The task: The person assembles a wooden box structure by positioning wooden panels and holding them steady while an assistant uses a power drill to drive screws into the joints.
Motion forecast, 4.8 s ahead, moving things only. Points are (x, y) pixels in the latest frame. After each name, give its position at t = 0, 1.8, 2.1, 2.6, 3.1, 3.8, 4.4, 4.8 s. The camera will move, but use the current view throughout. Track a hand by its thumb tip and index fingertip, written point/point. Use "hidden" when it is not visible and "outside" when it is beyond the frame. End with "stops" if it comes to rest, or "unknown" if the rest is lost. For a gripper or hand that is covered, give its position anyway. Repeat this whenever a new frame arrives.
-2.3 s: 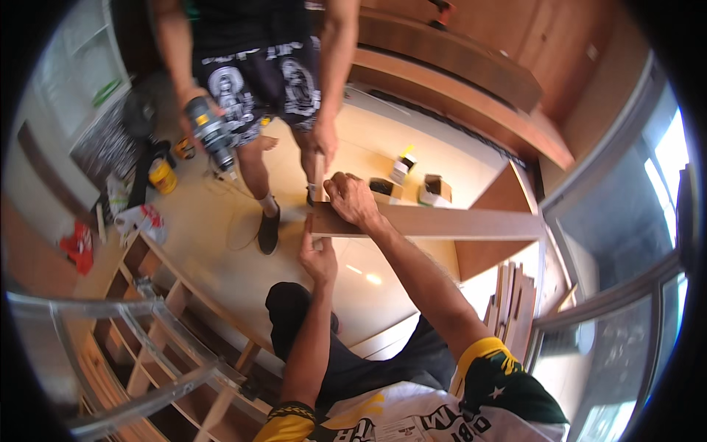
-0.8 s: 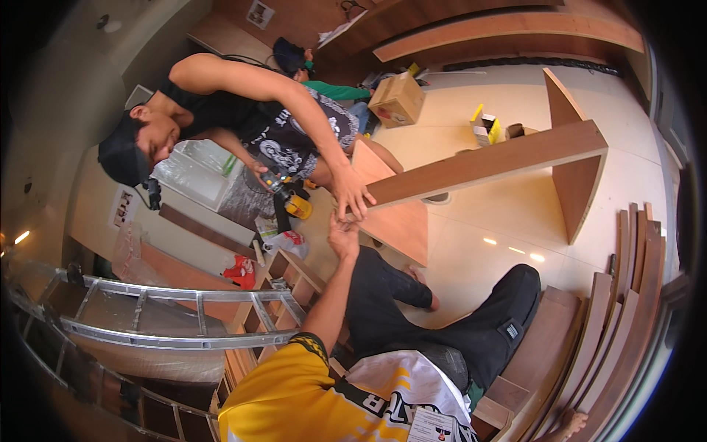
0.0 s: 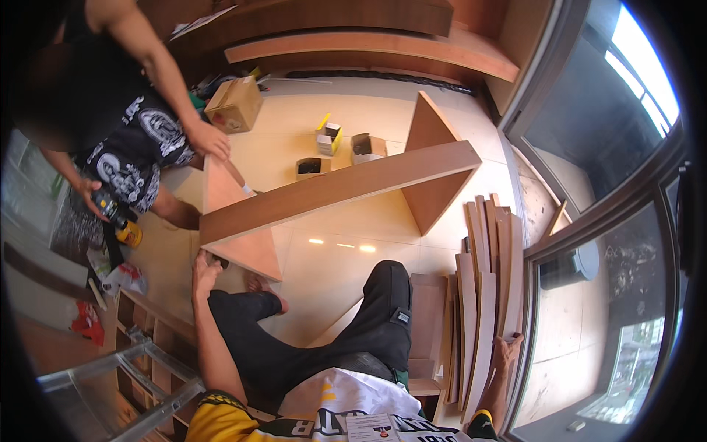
narrow light-brown wooden plank: (509, 304) (283, 159) (255, 175) (238, 193) (244, 194) (249, 196) (252, 197) (256, 196)
left hand: (219, 264)/(210, 239) (190, 195)/(190, 188) (191, 200)/(201, 193) (202, 202)/(211, 193) (203, 203)/(212, 197) (206, 204)/(216, 199) (204, 210)/(212, 205) (202, 213)/(209, 208)
right hand: (498, 341)/(514, 335) (267, 190)/(253, 150) (218, 217)/(206, 183) (215, 225)/(204, 192) (219, 228)/(207, 196) (219, 232)/(210, 198) (214, 234)/(211, 200) (214, 236)/(211, 201)

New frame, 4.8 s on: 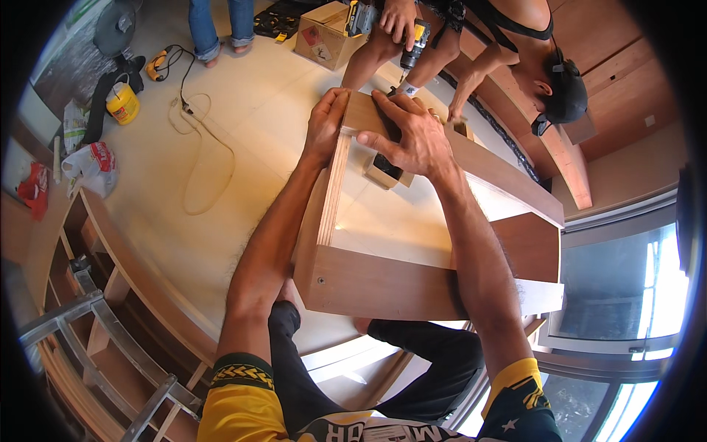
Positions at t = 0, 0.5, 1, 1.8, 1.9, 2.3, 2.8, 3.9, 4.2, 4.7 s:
left hand: (344, 94)/(356, 97) (342, 93)/(354, 95) (346, 96)/(357, 98) (321, 86)/(329, 88) (321, 85)/(330, 87) (323, 83)/(337, 84) (328, 87)/(339, 84) (349, 89)/(357, 90) (355, 92)/(367, 91) (357, 89)/(367, 91)
right hand: (358, 142)/(379, 95) (357, 143)/(379, 94) (368, 140)/(386, 99) (366, 109)/(372, 91) (366, 108)/(371, 91) (366, 106)/(371, 97) (422, 125)/(446, 142) (433, 169)/(446, 121) (438, 169)/(451, 116) (437, 171)/(451, 117)

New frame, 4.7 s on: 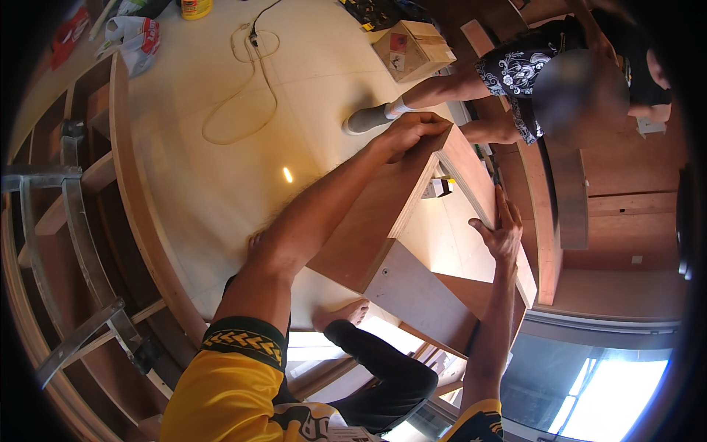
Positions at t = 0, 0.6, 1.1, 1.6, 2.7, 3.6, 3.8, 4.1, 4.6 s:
narrow light-brown wooden plank: (497, 212) (494, 211) (497, 216) (499, 221) (502, 234) (492, 227) stops
left hand: (447, 126)/(450, 130) (445, 123)/(447, 128) (438, 119)/(442, 127) (437, 119)/(439, 129) (502, 187)/(510, 180) (478, 188)/(471, 187) stops
right hand: (467, 224)/(500, 188) (471, 216)/(497, 184) (463, 176)/(476, 163) (472, 164)/(468, 173) (503, 178)/(504, 156) (516, 182)/(492, 184) stops

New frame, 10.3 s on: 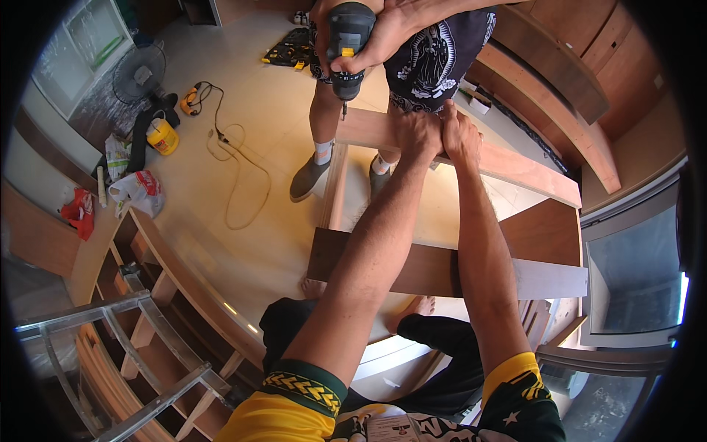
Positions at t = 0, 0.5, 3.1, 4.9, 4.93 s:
narrow light-brown wooden plank: (464, 154) (465, 155) (478, 161) (478, 152) (476, 153)
left hand: (442, 124)/(432, 131) (442, 123)/(433, 131) (434, 121)/(411, 123) (559, 206)/(562, 174) (560, 205)/(563, 173)
right hand: (451, 103)/(450, 115) (452, 103)/(450, 116) (561, 176)/(563, 174) (559, 205)/(561, 203) (559, 204)/(561, 203)

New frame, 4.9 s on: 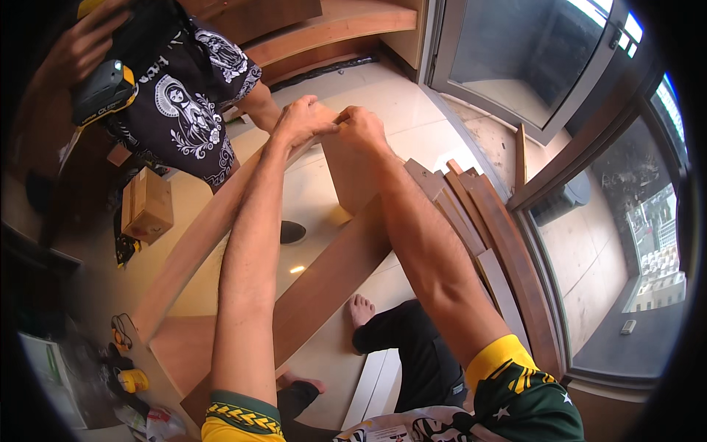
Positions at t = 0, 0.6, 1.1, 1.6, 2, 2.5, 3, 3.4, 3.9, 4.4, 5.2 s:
narrow light-brown wooden plank: (215, 215) (229, 207) (228, 209) (227, 208) (230, 209) (231, 207) (231, 206) (231, 206) (229, 208) stops
left hand: (335, 130)/(311, 97) (341, 123)/(317, 96) (271, 140)/(259, 159) (267, 151)/(253, 151) (265, 155)/(254, 160) stops
right hand: (336, 127)/(340, 120) (343, 113)/(350, 118) (338, 112)/(349, 117) (237, 154)/(243, 152) stops

